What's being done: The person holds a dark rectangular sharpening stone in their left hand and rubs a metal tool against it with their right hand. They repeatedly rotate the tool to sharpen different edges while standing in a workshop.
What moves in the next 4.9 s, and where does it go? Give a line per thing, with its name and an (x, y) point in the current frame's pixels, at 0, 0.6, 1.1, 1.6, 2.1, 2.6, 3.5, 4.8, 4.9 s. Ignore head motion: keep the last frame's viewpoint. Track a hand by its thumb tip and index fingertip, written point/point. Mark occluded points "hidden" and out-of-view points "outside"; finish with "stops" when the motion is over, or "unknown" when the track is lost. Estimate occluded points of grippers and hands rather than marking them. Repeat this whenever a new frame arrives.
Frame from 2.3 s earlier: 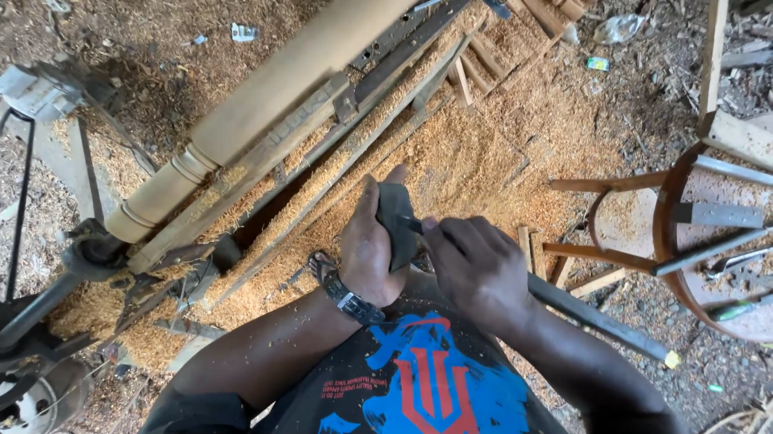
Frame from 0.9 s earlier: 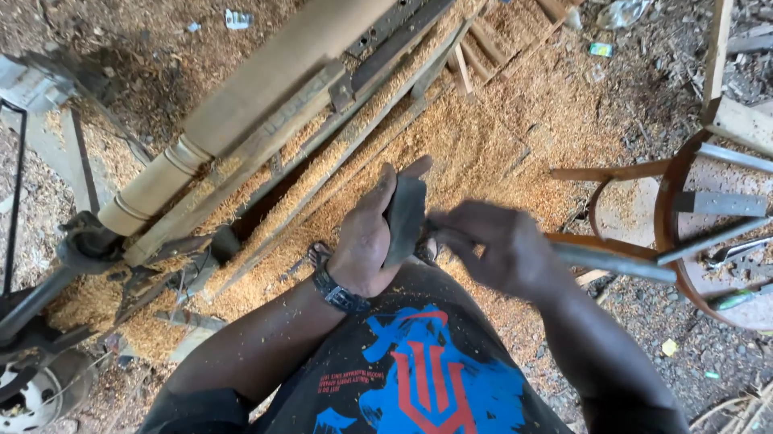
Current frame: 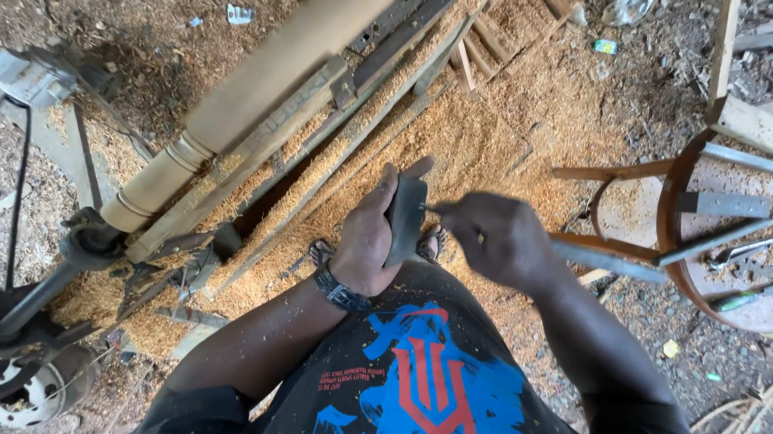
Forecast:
dark rectangular sharpening stone: (407, 218) (404, 223) (403, 223) (402, 225) (403, 222) (399, 218) (408, 215) (408, 237) (409, 238)
long metal turning gouge: (551, 246) (535, 271) (552, 244) (543, 259) (542, 265) (541, 275) (556, 230) (550, 233) (554, 238)
left hand: (390, 168)/(443, 162) (388, 175)/(441, 165) (384, 178)/(427, 163) (380, 170)/(424, 163) (377, 159)/(420, 160) (376, 165)/(418, 160) (389, 175)/(432, 175) (386, 215)/(427, 240) (384, 214)/(430, 235)
right hand: (445, 226)/(436, 231) (443, 246)/(429, 249) (435, 220)/(440, 208) (433, 222)/(439, 210) (436, 224)/(436, 213) (422, 240)/(429, 221) (457, 207)/(445, 200) (445, 237)/(425, 206) (449, 237)/(428, 207)

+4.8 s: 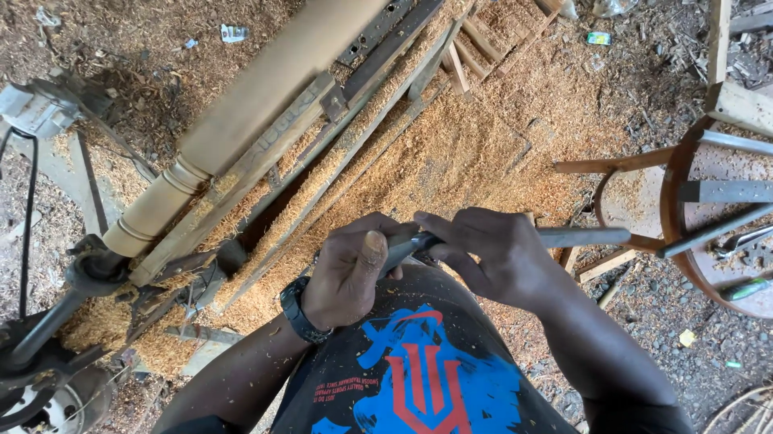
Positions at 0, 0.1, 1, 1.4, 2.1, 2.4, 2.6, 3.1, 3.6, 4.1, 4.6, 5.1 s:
dark rectangular sharpening stone: (397, 250) (398, 251) (396, 257) (394, 254) (393, 318) (387, 320) (382, 327) (367, 267) (366, 261) (368, 293) (369, 296) (367, 304)
long metal turning gouge: (539, 239) (543, 244) (538, 248) (535, 240) (469, 297) (462, 299) (460, 292) (436, 270) (433, 272) (424, 265) stops
left hand: (372, 230)/(417, 251) (370, 229)/(420, 246) (367, 240)/(420, 243) (372, 252)/(419, 239) (464, 305)/(429, 295) (458, 305)/(422, 298) (452, 300)/(415, 305) (428, 271)/(398, 248) (424, 262)/(400, 246) (411, 258)/(395, 261) (405, 255)/(388, 262) (402, 254)/(391, 267)
right hand: (434, 248)/(412, 218) (439, 247)/(415, 218) (441, 252)/(417, 223) (437, 254)/(416, 224) (452, 298)/(437, 281) (448, 298)/(434, 278) (445, 294)/(426, 274) (447, 285)/(414, 251) (443, 285)/(418, 256) (436, 278)/(410, 247) (432, 279)/(403, 254) (435, 275)/(405, 259)

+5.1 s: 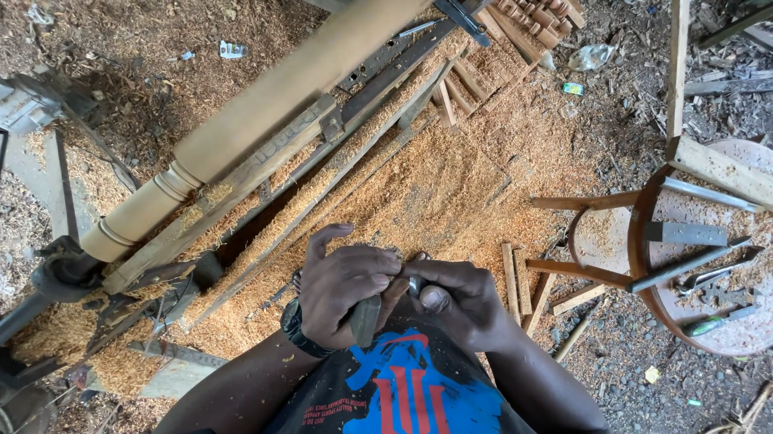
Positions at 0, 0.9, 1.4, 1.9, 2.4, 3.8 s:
dark rectangular sharpening stone: (365, 318) (393, 288) (392, 293) (397, 283) (387, 311) (380, 273)
long metal turning gouge: (413, 286) (517, 270) (512, 265) (521, 265) (451, 286) (527, 276)
left hand: (401, 271)/(392, 282) (373, 254)/(403, 296) (371, 260)/(407, 293) (373, 259)/(412, 276) (452, 299)/(419, 286) (363, 213)/(404, 275)
right hand: (430, 294)/(400, 278) (420, 281)/(414, 266) (416, 286)/(415, 272) (425, 277)/(421, 263) (455, 301)/(448, 280) (420, 298)/(411, 292)

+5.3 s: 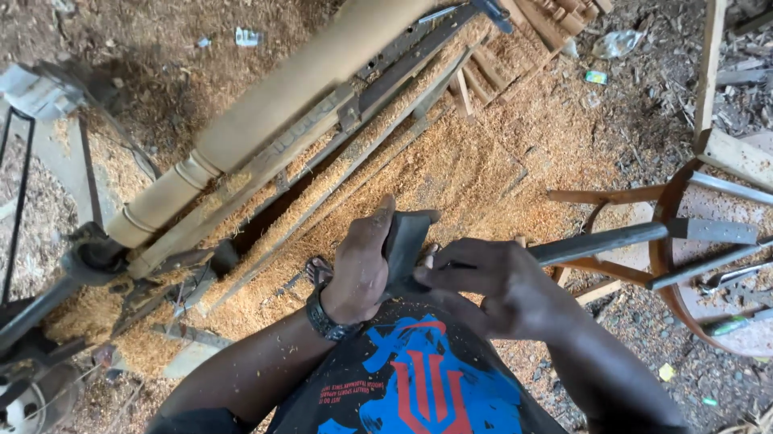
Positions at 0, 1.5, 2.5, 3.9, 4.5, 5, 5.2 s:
dark rectangular sharpening stone: (405, 247) (394, 247) (396, 235) (398, 247) (399, 251) (396, 246) (387, 245)
long metal turning gouge: (543, 254) (544, 289) (550, 276) (536, 264) (535, 251) (542, 259) (542, 267)
left hand: (379, 197)/(435, 209) (347, 198)/(409, 195) (351, 197)/(414, 197) (383, 196)/(431, 204) (373, 200)/(429, 210) (366, 200)/(420, 205) (357, 205)/(406, 202)
right hand: (440, 284)/(435, 284) (441, 235)/(441, 251) (439, 225)/(442, 239) (434, 280)/(426, 280) (435, 271)/(425, 273) (433, 272)/(428, 269) (431, 266)/(427, 265)

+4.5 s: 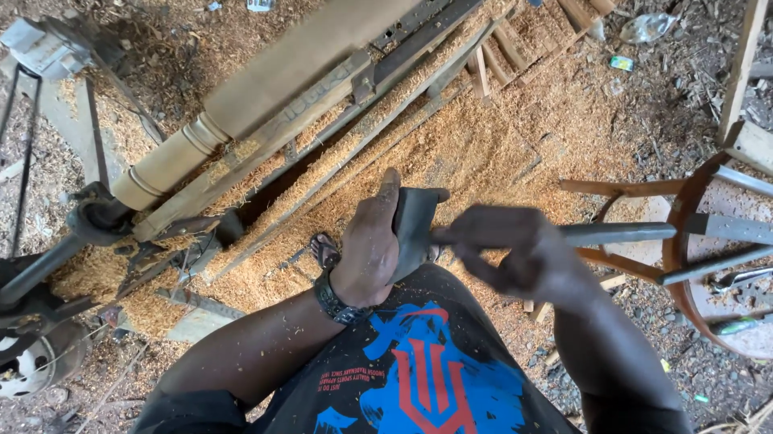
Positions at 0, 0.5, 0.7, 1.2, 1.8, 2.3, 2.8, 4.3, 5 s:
dark rectangular sharpening stone: (413, 229) (411, 224) (402, 221) (394, 216) (398, 214) (402, 215) (408, 217) (420, 242) (425, 254)
long metal turning gouge: (560, 235) (567, 244) (565, 253) (560, 265) (542, 272) (550, 272) (574, 272) (474, 235) (559, 239)
left hand: (390, 173)/(447, 188) (383, 173)/(438, 183) (373, 177)/(423, 178) (354, 177)/(416, 161) (348, 173)/(417, 171) (361, 165)/(429, 173) (382, 155)/(441, 185) (392, 188)/(400, 255) (411, 210)/(430, 271)
right hand: (452, 251)/(441, 252) (448, 252)/(444, 248) (446, 245)/(442, 244) (443, 223)/(447, 233) (440, 206)/(441, 222) (444, 203)/(444, 218) (443, 255)/(437, 252) (491, 236)/(464, 213) (472, 253)/(446, 227)

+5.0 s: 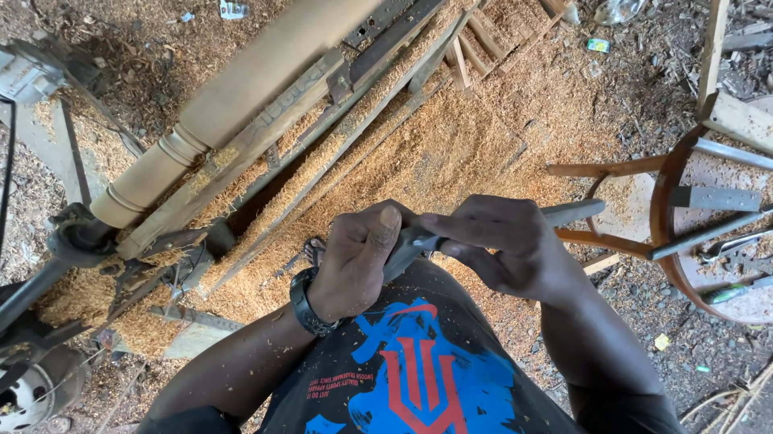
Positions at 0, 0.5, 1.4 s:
dark rectangular sharpening stone: (402, 247) (403, 254) (389, 310)
left hand: (383, 204)/(409, 263) (388, 214)/(412, 260) (447, 292)/(415, 288)
right hand: (449, 241)/(421, 218) (441, 245)/(421, 225) (448, 283)/(437, 269)

